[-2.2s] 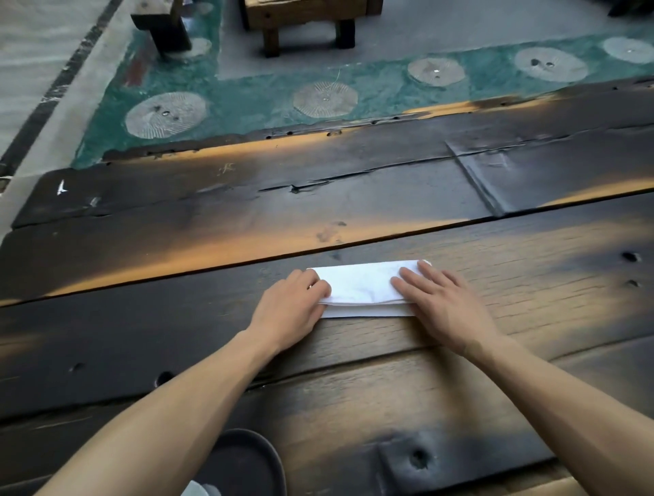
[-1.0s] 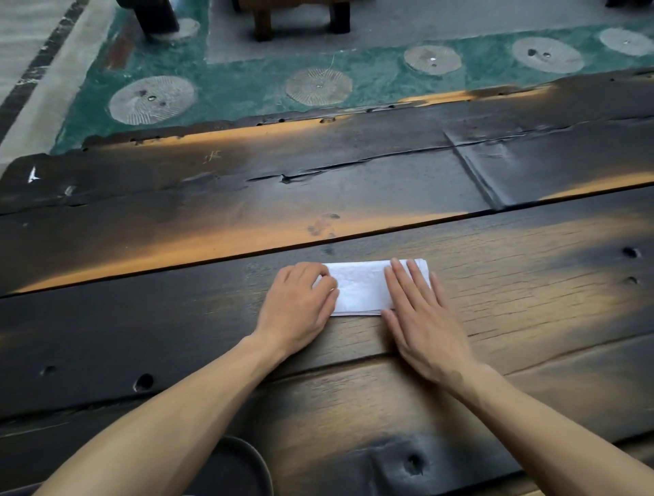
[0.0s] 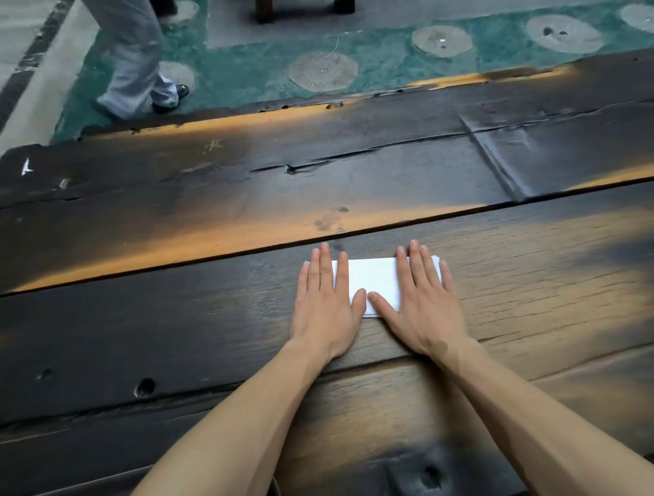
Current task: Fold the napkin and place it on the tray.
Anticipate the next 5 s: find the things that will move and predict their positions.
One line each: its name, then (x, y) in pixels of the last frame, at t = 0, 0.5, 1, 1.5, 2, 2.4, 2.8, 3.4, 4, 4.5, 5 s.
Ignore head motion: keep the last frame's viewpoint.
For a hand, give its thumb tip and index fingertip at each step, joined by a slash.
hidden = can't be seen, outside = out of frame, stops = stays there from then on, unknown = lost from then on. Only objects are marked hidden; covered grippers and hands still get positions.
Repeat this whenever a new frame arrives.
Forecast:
white cloth napkin: (372, 287) (373, 286) (374, 288) (369, 287) (376, 293) (373, 303) (357, 415) outside outside outside outside
left hand: (359, 287)/(337, 250) (361, 286)/(337, 240) (374, 294)/(356, 255) (328, 283)/(313, 248) (312, 280)/(313, 268) (297, 293)/(295, 281) (221, 410)/(226, 396) outside outside outside outside
right hand: (374, 290)/(405, 249) (389, 286)/(403, 246) (377, 293)/(405, 252) (419, 283)/(421, 247) (433, 289)/(429, 273) (437, 297)/(440, 288) (467, 386)/(473, 385) outside outside outside outside

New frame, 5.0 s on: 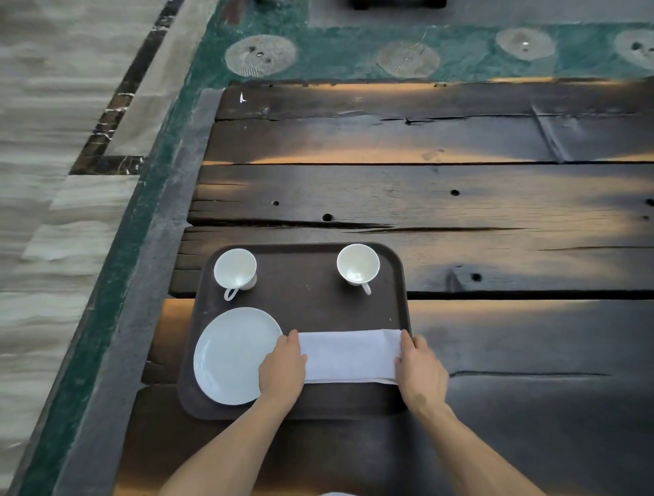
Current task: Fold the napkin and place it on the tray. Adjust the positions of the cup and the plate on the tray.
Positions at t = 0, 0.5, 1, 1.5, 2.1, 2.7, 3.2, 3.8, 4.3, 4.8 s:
left hand: (301, 347)/(293, 328) (307, 361)/(295, 338) (293, 372)/(286, 363) (232, 363)/(231, 349) (212, 322)/(213, 310) (223, 285)/(224, 249) (231, 286)/(228, 253) (236, 287)/(226, 255) (239, 286)/(229, 255) (241, 286)/(230, 256)
right hand: (407, 354)/(406, 333) (408, 359)/(405, 336) (359, 360)/(361, 357) (276, 356)/(281, 354) (251, 321)/(262, 313) (241, 293)/(253, 256) (231, 288)/(242, 251) (240, 285)/(245, 249) stops

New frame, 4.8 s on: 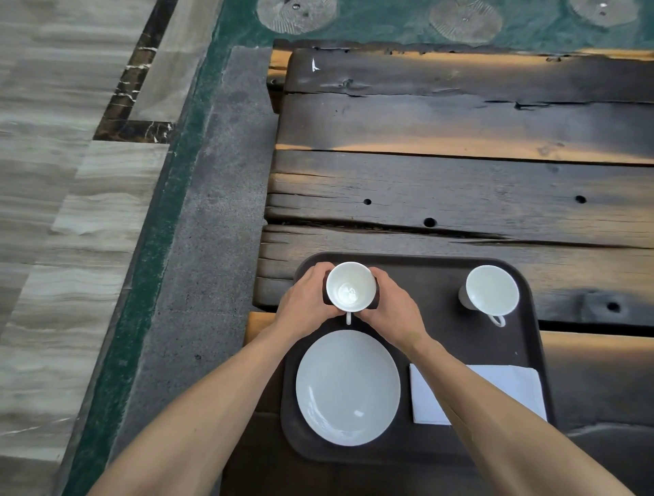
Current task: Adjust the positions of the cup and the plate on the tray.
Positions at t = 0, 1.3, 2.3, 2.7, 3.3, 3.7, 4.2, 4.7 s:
left hand: (351, 309)/(336, 272) (350, 343)/(342, 326) (470, 349)/(453, 329) (468, 323)/(452, 302) (484, 317)/(472, 272) (477, 313)/(471, 269) (473, 313)/(467, 268) (475, 314)/(466, 271)
right hand: (349, 309)/(360, 271) (386, 349)/(388, 336) (539, 348)/(533, 340) (527, 322)/(524, 307) (501, 312)/(500, 267) (496, 316)/(504, 276) (492, 322)/(499, 277) (487, 318)/(493, 274)

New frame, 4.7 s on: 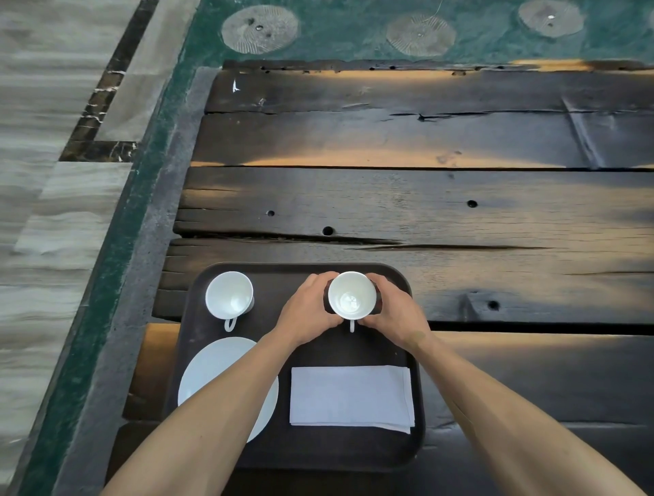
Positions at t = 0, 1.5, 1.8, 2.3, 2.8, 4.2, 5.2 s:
left hand: (346, 318)/(340, 276) (334, 330)/(324, 291) (326, 356)/(315, 322) (291, 406)/(283, 378) (223, 412)/(223, 381) (195, 414)/(193, 356) (193, 414)/(190, 357)
right hand: (356, 321)/(363, 279) (364, 326)/(374, 295) (369, 347)/(376, 327) (328, 394)/(335, 373) (262, 411)/(275, 395) (275, 415)/(276, 373) (271, 410)/(279, 362)

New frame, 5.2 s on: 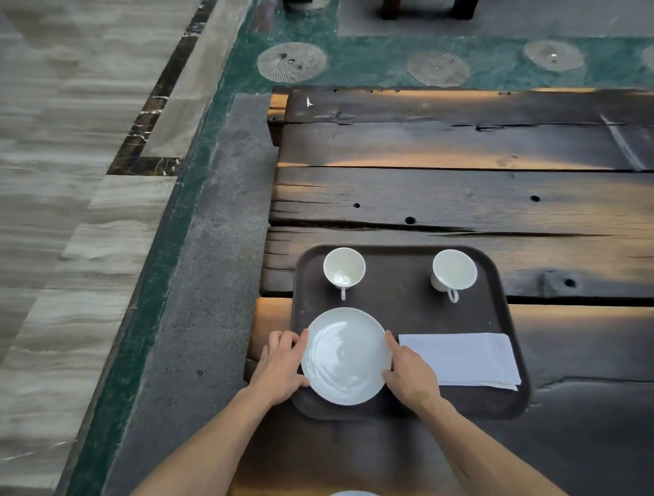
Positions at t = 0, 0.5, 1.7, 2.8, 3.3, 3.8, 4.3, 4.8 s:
left hand: (311, 375)/(305, 324) (313, 373)/(308, 326) (420, 366)/(405, 335) (396, 327)/(399, 330) (391, 326)/(396, 328) (400, 331)/(406, 319) (441, 368)/(427, 333) (445, 362)/(428, 330)
right hand: (390, 367)/(389, 327) (391, 366)/(389, 358) (501, 360)/(491, 340) (506, 334)/(496, 331) (500, 329)/(492, 327) (493, 335)/(485, 316) (455, 365)/(459, 336) (452, 364)/(453, 330)

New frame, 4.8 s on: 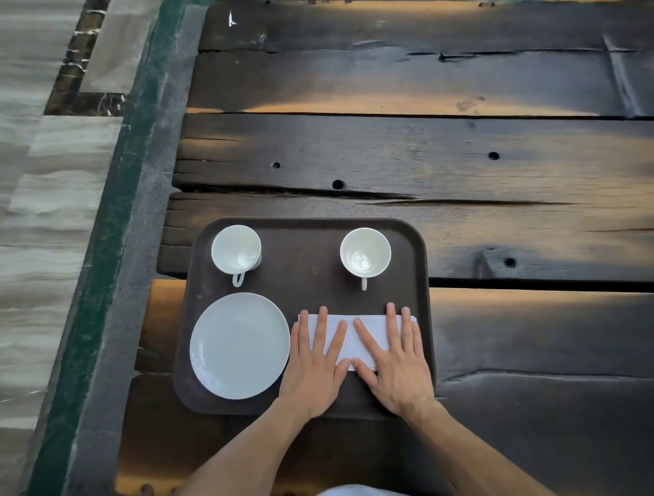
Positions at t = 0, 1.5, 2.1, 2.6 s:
left hand: (346, 355)/(337, 318) (344, 378)/(328, 339) (358, 358)/(347, 319) (361, 359)/(350, 320)
right hand: (355, 356)/(366, 317) (365, 377)/(381, 341) (364, 355)/(367, 322) (362, 354)/(375, 316)

